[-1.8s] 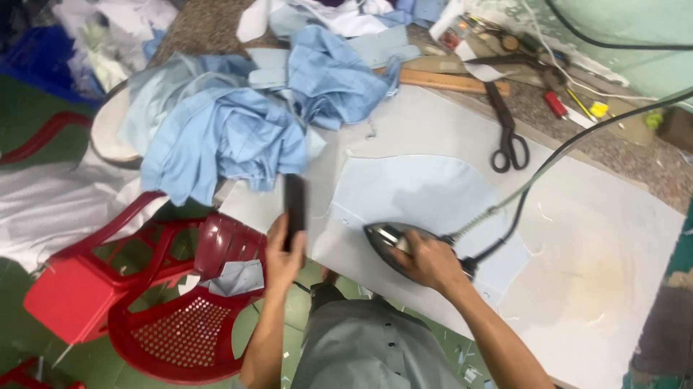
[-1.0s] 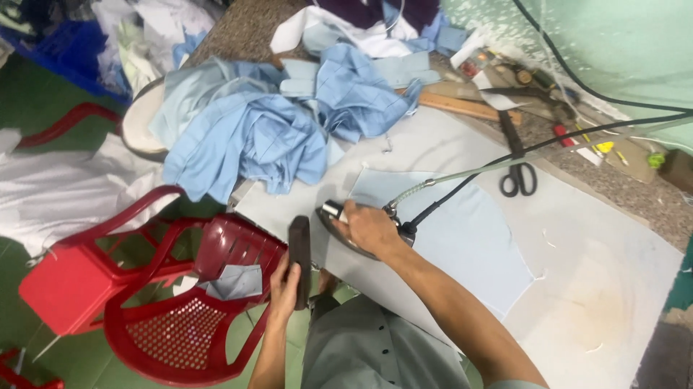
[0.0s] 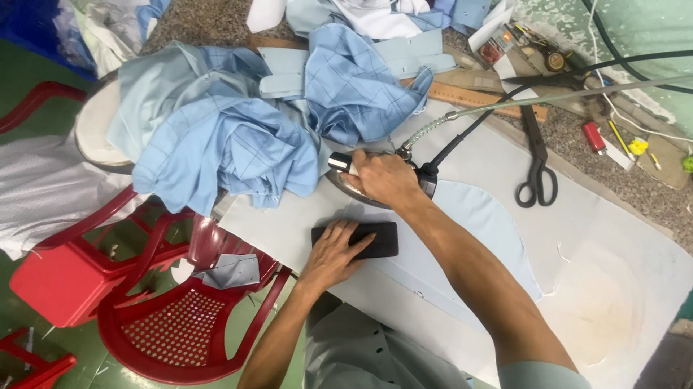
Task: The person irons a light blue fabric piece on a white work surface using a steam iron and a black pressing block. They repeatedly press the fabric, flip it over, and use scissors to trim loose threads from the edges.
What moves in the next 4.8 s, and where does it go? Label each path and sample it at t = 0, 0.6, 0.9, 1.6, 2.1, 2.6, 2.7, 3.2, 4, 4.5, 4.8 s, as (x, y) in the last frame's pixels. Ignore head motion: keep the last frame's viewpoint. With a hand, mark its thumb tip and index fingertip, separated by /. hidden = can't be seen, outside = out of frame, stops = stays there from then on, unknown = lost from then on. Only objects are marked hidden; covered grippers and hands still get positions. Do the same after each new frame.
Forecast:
steam iron: (377, 179) (409, 209) (492, 269) (483, 275) (400, 193) (391, 176) (396, 183) (502, 229) (533, 223) (522, 238) (549, 302)
black pressing block: (355, 240) (353, 258) (367, 259) (359, 253) (342, 241) (343, 233) (345, 230) (435, 195) (455, 195) (433, 215) (475, 232)
left hand: (363, 258)/(374, 237) (357, 269)/(364, 243) (362, 267)/(369, 242) (364, 251)/(358, 230) (359, 248)/(352, 227) (359, 246)/(353, 221) (356, 242)/(355, 218) (421, 214)/(439, 197) (524, 140)/(545, 117) (426, 234)/(438, 207) (463, 250)/(481, 230)
right hand: (347, 177)/(365, 167) (391, 186)/(411, 187) (484, 241)/(498, 247) (463, 270)/(475, 252) (374, 189)/(391, 180) (365, 169)/(384, 164) (377, 166)/(397, 166) (497, 203)/(511, 213) (516, 204)/(530, 214) (520, 209)/(533, 222) (547, 277)/(558, 288)

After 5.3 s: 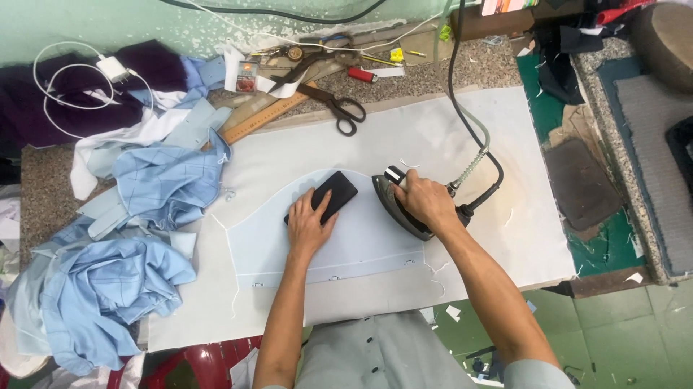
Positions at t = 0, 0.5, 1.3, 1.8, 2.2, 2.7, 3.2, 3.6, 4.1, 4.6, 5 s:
steam iron: (415, 204) (367, 201) (265, 187) (265, 189) (323, 198) (459, 205) (481, 206) (419, 239) (425, 232) (423, 242) (428, 240)
black pressing block: (322, 201) (246, 251) (230, 253) (232, 253) (263, 224) (388, 202) (356, 204) (339, 248) (364, 255) stops
left hand: (336, 213)/(330, 192) (264, 250)/(246, 241) (255, 249)/(230, 240) (256, 250)/(231, 241) (283, 234)/(275, 212) (389, 220)/(406, 198) (360, 221)/(369, 195) (337, 271)/(353, 246) (364, 276)/(379, 256) stops
right hand: (396, 188)/(412, 187) (347, 197)/(362, 186) (241, 194)/(254, 178) (239, 197)/(254, 180) (302, 188)/(321, 182) (449, 179)/(469, 184) (477, 180)/(489, 184) (408, 219)/(422, 223) (423, 209)/(440, 221) (422, 219)/(435, 232) (422, 216)/(437, 226)

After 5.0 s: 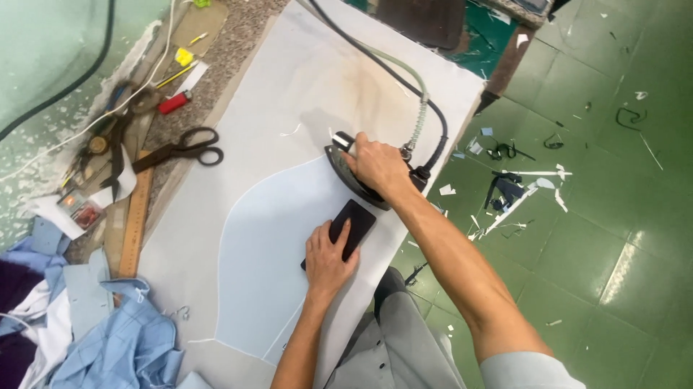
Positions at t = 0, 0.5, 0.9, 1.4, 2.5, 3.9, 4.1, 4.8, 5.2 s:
steam iron: (367, 172) (365, 171) (364, 169) (364, 149) (320, 278) (338, 100) (340, 101) (344, 98) (345, 94)
black pressing block: (339, 237) (339, 236) (339, 235) (349, 218) (282, 377) outside stops
light blue fabric piece: (284, 240) (284, 240) (284, 240) (284, 240) (284, 240) (308, 215) (308, 209) (319, 207) (304, 242)
left hand: (356, 248)/(349, 223) (356, 245)/(349, 222) (356, 246)/(348, 221) (366, 229)/(361, 205) (291, 364)/(269, 381) (295, 251)/(286, 246) (349, 199)/(344, 191) (292, 236)/(275, 247) (301, 274)/(301, 277)
right hand: (342, 159)/(362, 154) (343, 158)/(361, 155) (342, 155)/(361, 151) (340, 133)/(360, 128) (312, 337)/(305, 311) (306, 81)/(324, 69) (308, 84)/(326, 73) (365, 102)/(345, 89) (350, 221)/(331, 200)

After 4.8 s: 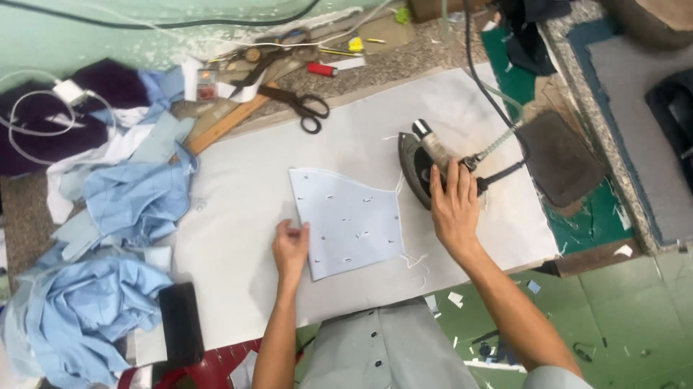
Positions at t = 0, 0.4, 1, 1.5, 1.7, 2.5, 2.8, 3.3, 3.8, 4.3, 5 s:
steam iron: (433, 169) (436, 167) (436, 167) (436, 167) (436, 167) (413, 225) (407, 229) (409, 228) (397, 238) (397, 237) (343, 220)
light blue fabric piece: (344, 224) (311, 237) (293, 229) (287, 229) (286, 227) (286, 225) (286, 234) (286, 234) (287, 235) (285, 235) (275, 226)
left hand: (307, 226)/(289, 222) (288, 255)/(286, 257) (238, 199)/(237, 200) (304, 279)/(290, 267) (302, 274)/(287, 264) (311, 264)/(298, 260) (294, 251)/(285, 245) (278, 241)/(268, 238) (295, 233)/(287, 221) (302, 222)/(296, 210) (299, 248)/(288, 229)
right hand: (442, 188)/(436, 168) (354, 255)/(355, 228) (333, 241)/(336, 218) (340, 275)/(334, 248) (404, 183)/(402, 167) (398, 207)/(423, 191) (401, 258)/(424, 225) (401, 210)/(425, 200) (386, 219)/(411, 213) (385, 217)/(412, 213) (323, 211)/(346, 198)

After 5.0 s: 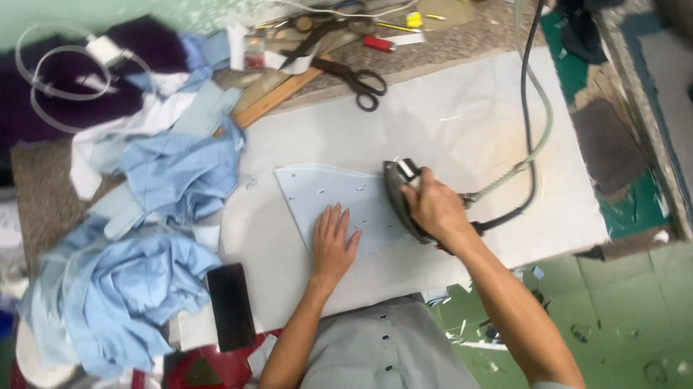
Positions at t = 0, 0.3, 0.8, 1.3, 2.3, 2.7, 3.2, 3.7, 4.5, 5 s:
steam iron: (416, 202) (380, 209) (379, 248) (322, 273) (308, 249) (286, 213) (262, 174) (262, 168) (453, 172) (462, 173)
black pressing block: (231, 307) (231, 307) (231, 307) (227, 303) (330, 300) (312, 266) (305, 253) (307, 254) (330, 198) (364, 212)
left hand: (360, 231)/(349, 211) (365, 233)/(342, 215) (345, 271)/(317, 258) (254, 291)/(216, 295) (349, 297)/(324, 292) (331, 264)/(306, 255) (322, 250)/(297, 242) (323, 252)/(297, 244) (348, 207)/(337, 185) (378, 223)/(376, 200)
right hand: (401, 191)/(420, 179) (358, 201)/(378, 194) (362, 253)/(374, 234) (305, 284)/(311, 262) (288, 265)/(298, 244) (264, 229)/(276, 210) (242, 190)/(255, 174) (237, 176)/(250, 161) (436, 154)/(454, 145) (454, 204)/(466, 149)

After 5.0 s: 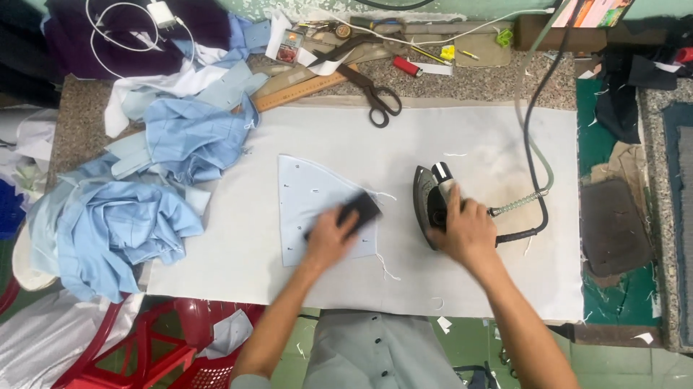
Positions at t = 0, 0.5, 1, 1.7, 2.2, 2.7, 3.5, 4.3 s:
steam iron: (444, 210) (445, 211) (433, 204) (357, 222) (370, 220) (372, 223) (275, 186) (256, 148)
black pressing block: (344, 219) (235, 215) (231, 218) (231, 218) (231, 218) (235, 231) (289, 249) (283, 227)
left hand: (354, 234)/(357, 212) (250, 210)/(228, 199) (304, 179)/(292, 158) (331, 214)/(326, 187) (292, 170)/(274, 150) (260, 235)/(220, 224) (299, 264)/(281, 244) (295, 237)/(277, 214)
right hand: (429, 238)/(456, 188) (435, 191)/(456, 186) (444, 250)/(454, 202) (344, 207)/(366, 208) (363, 199)/(382, 206) (356, 204)/(378, 202) (252, 194)/(268, 179) (231, 157)/(248, 146)

